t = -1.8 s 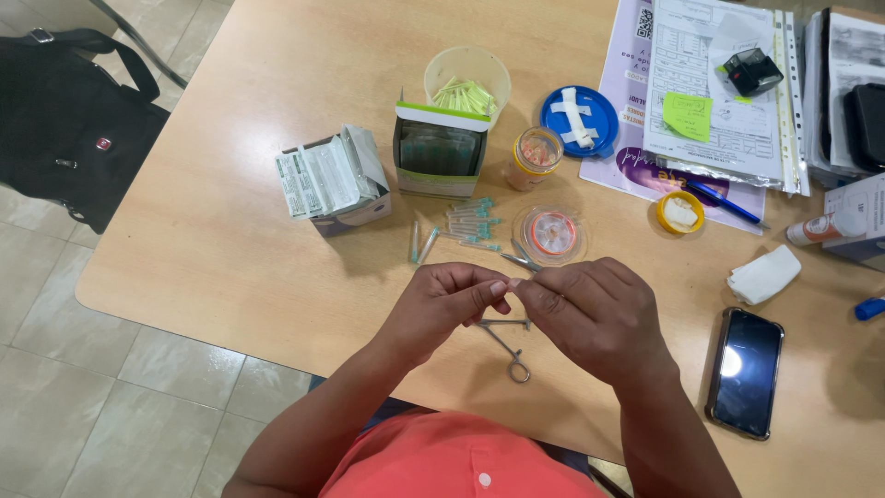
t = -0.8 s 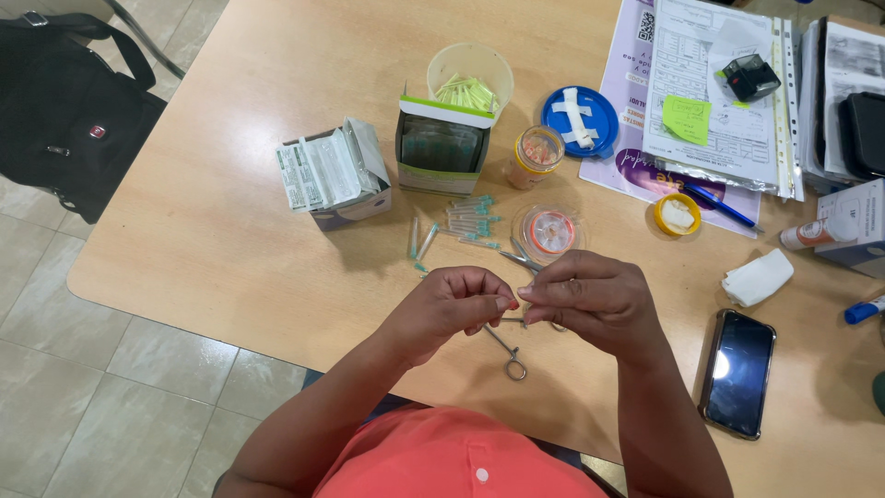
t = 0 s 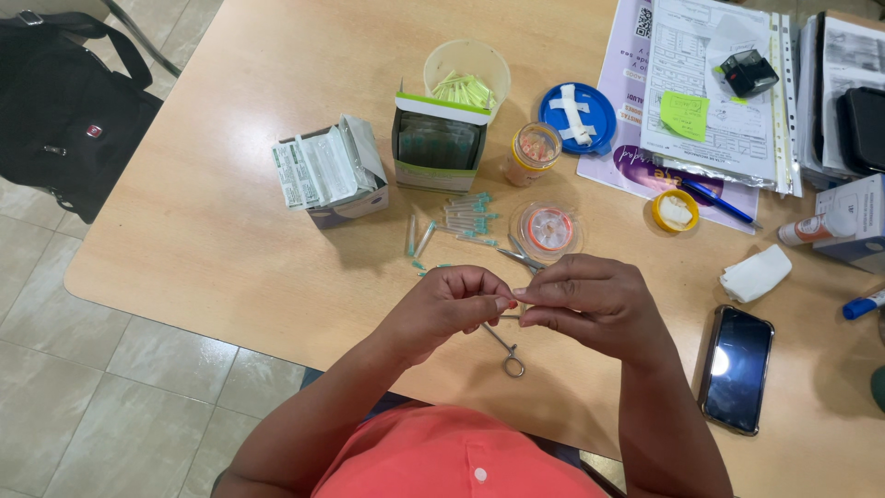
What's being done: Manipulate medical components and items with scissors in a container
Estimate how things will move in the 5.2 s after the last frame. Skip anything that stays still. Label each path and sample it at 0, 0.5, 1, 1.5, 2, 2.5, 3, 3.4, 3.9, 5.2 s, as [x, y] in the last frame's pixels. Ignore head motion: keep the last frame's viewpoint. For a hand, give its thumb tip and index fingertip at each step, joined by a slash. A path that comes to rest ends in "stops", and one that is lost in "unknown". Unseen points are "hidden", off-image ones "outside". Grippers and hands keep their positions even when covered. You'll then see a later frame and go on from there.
thin needle with small orange tip: [512, 303] [511, 303] [512, 305] [509, 309] [508, 290] [504, 285] [506, 283] [491, 281] [550, 146] hidden
left hand: [503, 307]/[511, 301] [505, 307]/[510, 302] [507, 311]/[512, 306] [507, 310]/[514, 303] [501, 290]/[508, 289] [499, 287]/[507, 285] [495, 283]/[503, 283] [492, 284]/[498, 283] [452, 278]/[461, 283] [418, 265]/[419, 261]
right hand: [521, 315]/[523, 300] [520, 313]/[520, 302] [515, 311]/[521, 305] [510, 314]/[516, 304] [510, 294]/[517, 269] [505, 289]/[510, 280] [505, 287]/[520, 270] [493, 284]/[491, 277] [562, 147]/[560, 137] [494, 247]/[496, 243]

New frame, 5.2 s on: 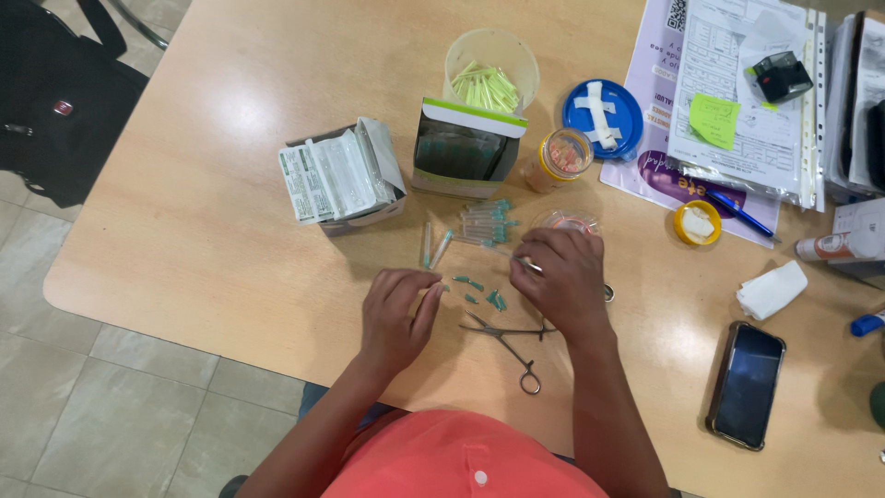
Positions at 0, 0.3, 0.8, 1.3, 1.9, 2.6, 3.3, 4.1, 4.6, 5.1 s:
clear thread spool with orange ring: [568, 227] [568, 227] [568, 227] [568, 227] [568, 227] [568, 227] [573, 230] [555, 270] [552, 275] [545, 350]
needle with teal hub: [495, 250] [504, 309] [488, 275] [489, 276] hidden hidden [515, 302] stops
left hand: [440, 284]/[440, 279] [437, 322]/[438, 311] [474, 277]/[483, 259] [475, 277]/[478, 262] [491, 331]/[487, 335] [484, 293]/[480, 282] [481, 297]/[475, 275] [512, 284]/[521, 268] [499, 278]/[510, 280] [508, 242]/[519, 255]
right hand: [515, 259]/[518, 255] [509, 326]/[515, 320] [496, 288]/[498, 279] [502, 281]/[491, 270] [507, 322]/[505, 333] [535, 297]/[537, 293] [551, 252]/[614, 207] [518, 300]/[597, 262] [577, 292]/[601, 255] [552, 323]/[537, 304]

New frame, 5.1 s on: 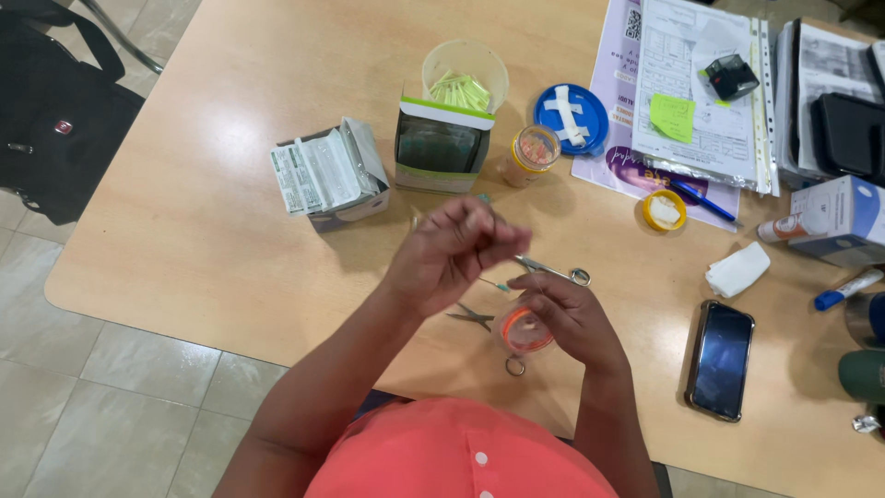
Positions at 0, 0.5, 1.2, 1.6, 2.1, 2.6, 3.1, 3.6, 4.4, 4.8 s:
clear thread spool with orange ring: [526, 329] [540, 344] [542, 361] [531, 352] [535, 354] [546, 354] [541, 323] [546, 225] [538, 225] [538, 225]
steel scissors: [541, 268] [541, 268] [541, 268] [541, 268] [541, 268] [541, 268] [541, 268] [541, 268] [551, 278] [560, 294]
left hand: [479, 213]/[489, 225] [518, 290]/[507, 231] [357, 183]/[378, 195] [515, 309]/[517, 271] [478, 284]/[489, 280] [423, 263]/[393, 220] [511, 288]/[512, 282] [502, 225]/[500, 221] [493, 226]/[486, 223] [491, 222]/[479, 224]
right hand: [528, 298]/[514, 283] [536, 304]/[524, 302] [526, 327]/[514, 324] [517, 315]/[508, 322] [520, 328]/[514, 318] [529, 315]/[516, 315] [521, 294]/[525, 276] [540, 206]/[550, 185] [575, 321]/[574, 290] [583, 323]/[591, 300]

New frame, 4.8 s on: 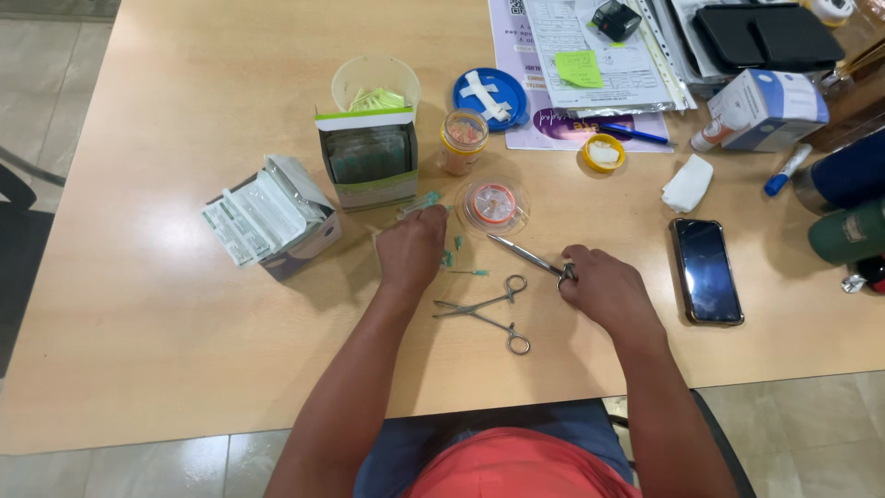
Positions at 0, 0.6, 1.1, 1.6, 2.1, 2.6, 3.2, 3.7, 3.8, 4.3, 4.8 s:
steel scissors: [532, 257] [545, 250] [475, 240] [533, 253] [534, 263] [570, 266] stops
left hand: [445, 215]/[435, 221] [443, 215]/[432, 229] [450, 213]/[439, 224] [446, 195]/[449, 196] [450, 203]/[451, 203] [462, 213]/[459, 218] [472, 223]/[471, 224] [476, 225]/[474, 228] [476, 224]/[474, 228] [475, 227]/[471, 221] [489, 265]/[482, 267]
right hand: [567, 281]/[566, 258] [543, 295]/[549, 271] [488, 249]/[485, 270] [561, 287]/[566, 272] [574, 294]/[572, 288] [464, 220]/[463, 206] [498, 209]/[497, 203] [481, 218]/[478, 222] [484, 216]/[482, 221] [539, 188]/[538, 189] [518, 192]/[525, 185]

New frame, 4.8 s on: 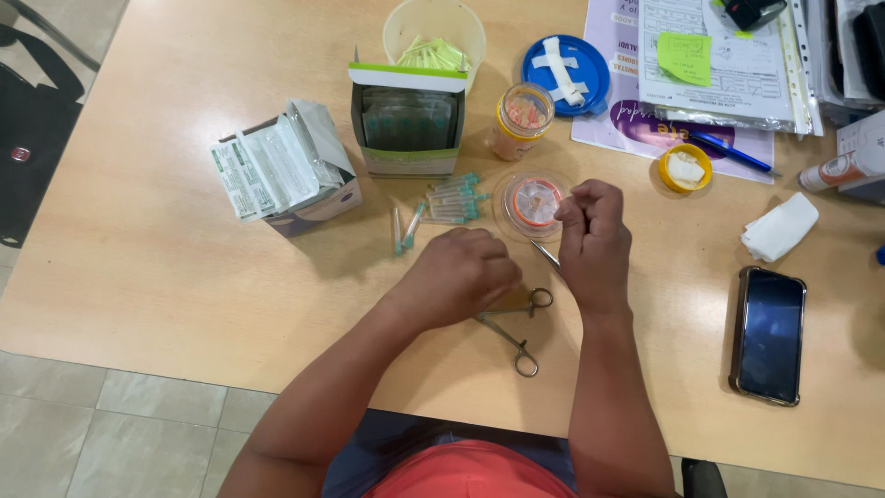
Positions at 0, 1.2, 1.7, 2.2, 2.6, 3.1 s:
needle with teal hub: hidden [464, 189] [492, 219] [490, 220] [473, 205] [464, 205]
left hand: [514, 278]/[505, 277] [470, 199]/[464, 180] [500, 230]/[495, 196] [498, 224]/[501, 229] [484, 208]/[487, 216] [477, 212]/[486, 209]
right hand: [569, 200]/[580, 193] [525, 227]/[546, 219] [519, 232]/[541, 223] [505, 239]/[523, 227] [519, 226]/[523, 227] [511, 247]/[521, 245]

